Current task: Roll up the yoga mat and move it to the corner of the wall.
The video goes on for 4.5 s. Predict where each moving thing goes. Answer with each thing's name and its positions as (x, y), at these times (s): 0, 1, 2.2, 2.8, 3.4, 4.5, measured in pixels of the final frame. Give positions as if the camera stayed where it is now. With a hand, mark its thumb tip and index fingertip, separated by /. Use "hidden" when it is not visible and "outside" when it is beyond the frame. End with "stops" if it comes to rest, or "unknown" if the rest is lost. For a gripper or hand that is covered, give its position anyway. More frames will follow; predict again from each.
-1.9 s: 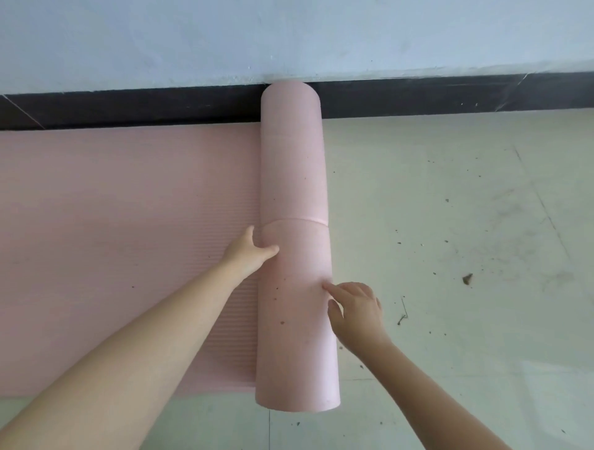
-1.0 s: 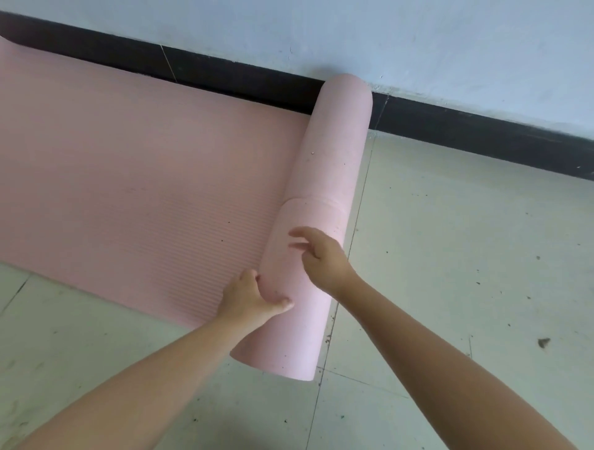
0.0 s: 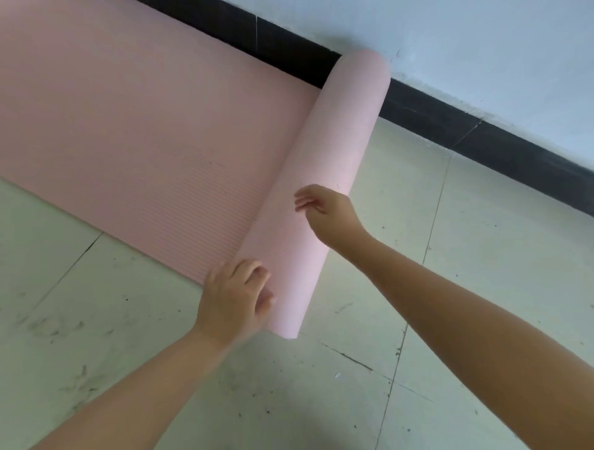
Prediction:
pink yoga mat: (311, 181) (195, 129) (141, 83) outside outside outside
left hand: (266, 301)/(259, 293) (121, 239)/(128, 250) (65, 199)/(32, 194) outside outside outside
right hand: (318, 212)/(296, 201) (192, 221)/(164, 203) (94, 154)/(105, 155) outside outside outside

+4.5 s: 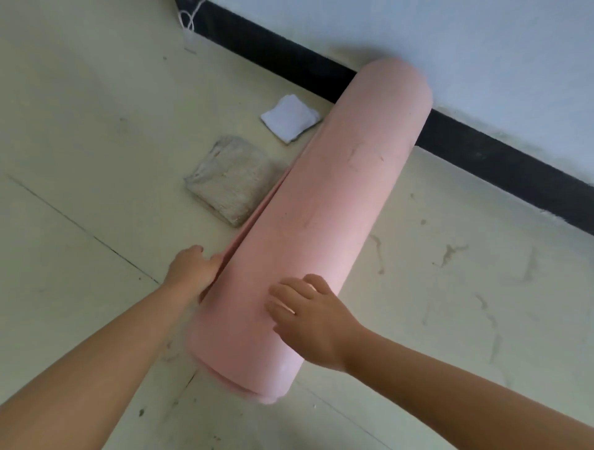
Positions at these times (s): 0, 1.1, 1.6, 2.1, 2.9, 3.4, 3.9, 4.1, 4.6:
pink yoga mat: (316, 227) (376, 251) (379, 233) (374, 233) (398, 233) (481, 224) hidden hidden hidden
left hand: (218, 251)/(199, 250) (352, 197)/(328, 182) (355, 186)/(346, 192) (339, 185)/(334, 192) (402, 181)/(386, 200) (416, 21)/(393, 81) unknown
right hand: (283, 321)/(276, 312) (458, 140)/(459, 136) (474, 115)/(479, 115) (458, 119)/(476, 108) (496, 112)/(505, 108) outside unknown

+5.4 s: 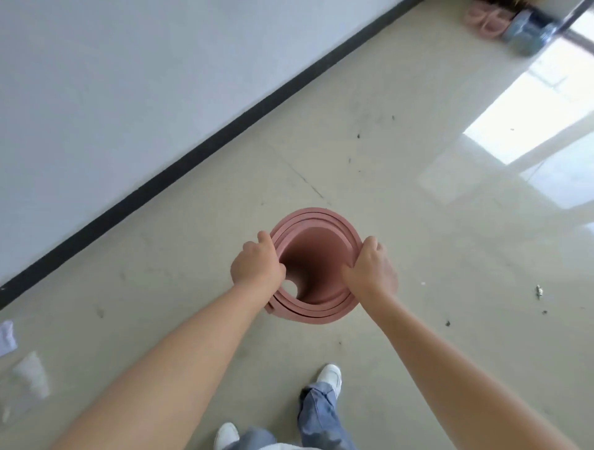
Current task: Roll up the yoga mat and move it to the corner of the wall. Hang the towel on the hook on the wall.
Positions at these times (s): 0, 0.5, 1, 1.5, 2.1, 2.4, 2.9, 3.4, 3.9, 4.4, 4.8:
pink yoga mat: (314, 266) (504, 55) outside outside outside outside outside outside outside hidden hidden
left hand: (272, 261)/(260, 244) (466, 36)/(460, 26) outside outside outside outside outside outside outside outside outside
right hand: (349, 259)/(361, 250) (554, 51)/(567, 46) outside outside outside outside outside outside outside outside outside

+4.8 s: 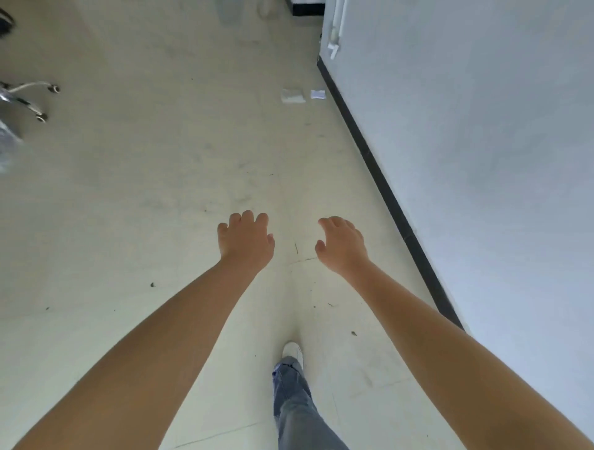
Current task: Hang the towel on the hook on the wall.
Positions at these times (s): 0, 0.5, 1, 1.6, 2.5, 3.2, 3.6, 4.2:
beige towel: (292, 96) (292, 96) (292, 96) (292, 96) (292, 96) (290, 96) (290, 72) (291, 5)
left hand: (269, 228)/(259, 214) (213, 77)/(210, 74) (219, 19)/(218, 21) outside (277, 26)/(278, 30) (282, 91)/(280, 94) (286, 66)/(285, 69) outside/(294, 0)
right hand: (321, 239)/(320, 218) (245, 84)/(249, 78) (244, 24)/(248, 23) outside (292, 38)/(296, 43) (298, 97)/(299, 100) (296, 76)/(295, 80) (298, 7)/(298, 10)

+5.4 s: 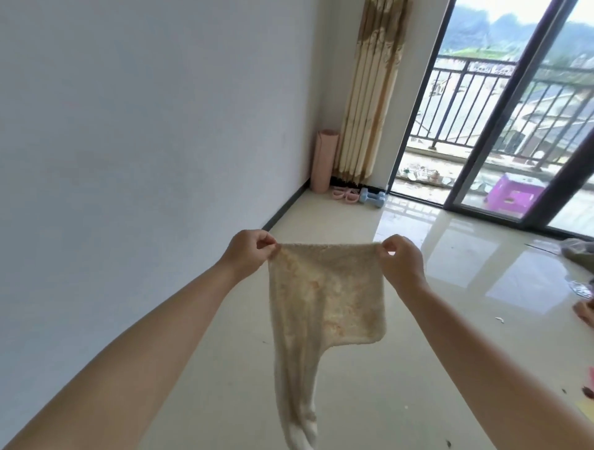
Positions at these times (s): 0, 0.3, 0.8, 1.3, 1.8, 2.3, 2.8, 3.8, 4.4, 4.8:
beige towel: (311, 306) (349, 227) (375, 160) (380, 132) (384, 114) (374, 107) (344, 85) (325, 35) (311, 27) (310, 21)
left hand: (275, 245)/(276, 251) (351, 170)/(349, 172) (381, 123)/(385, 124) (381, 112)/(379, 109) (380, 117)/(380, 119) (363, 98)/(363, 100) (342, 65)/(345, 63) (313, 16)/(318, 16) outside outside
right hand: (383, 247)/(379, 248) (407, 194)/(405, 193) (379, 143)/(377, 140) (387, 100)/(385, 100) (397, 87)/(397, 85) (384, 91)/(382, 89) (343, 77)/(342, 75) outside/(315, 1) outside outside

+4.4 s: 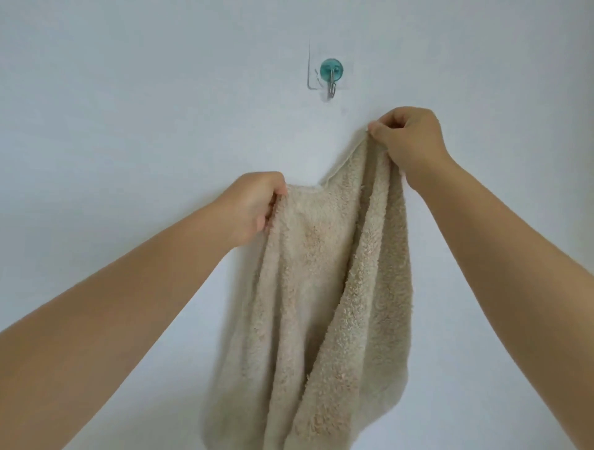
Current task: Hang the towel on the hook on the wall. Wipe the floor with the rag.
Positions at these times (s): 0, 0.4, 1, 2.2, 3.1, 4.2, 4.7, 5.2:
beige towel: (320, 311) (324, 285) (337, 222) (353, 283) hidden hidden hidden hidden
left hand: (280, 199)/(279, 194) (290, 165)/(295, 166) (302, 49)/(314, 49) outside unknown
right hand: (370, 122)/(375, 133) (401, 138)/(361, 135) (402, 60)/(386, 51) outside unknown

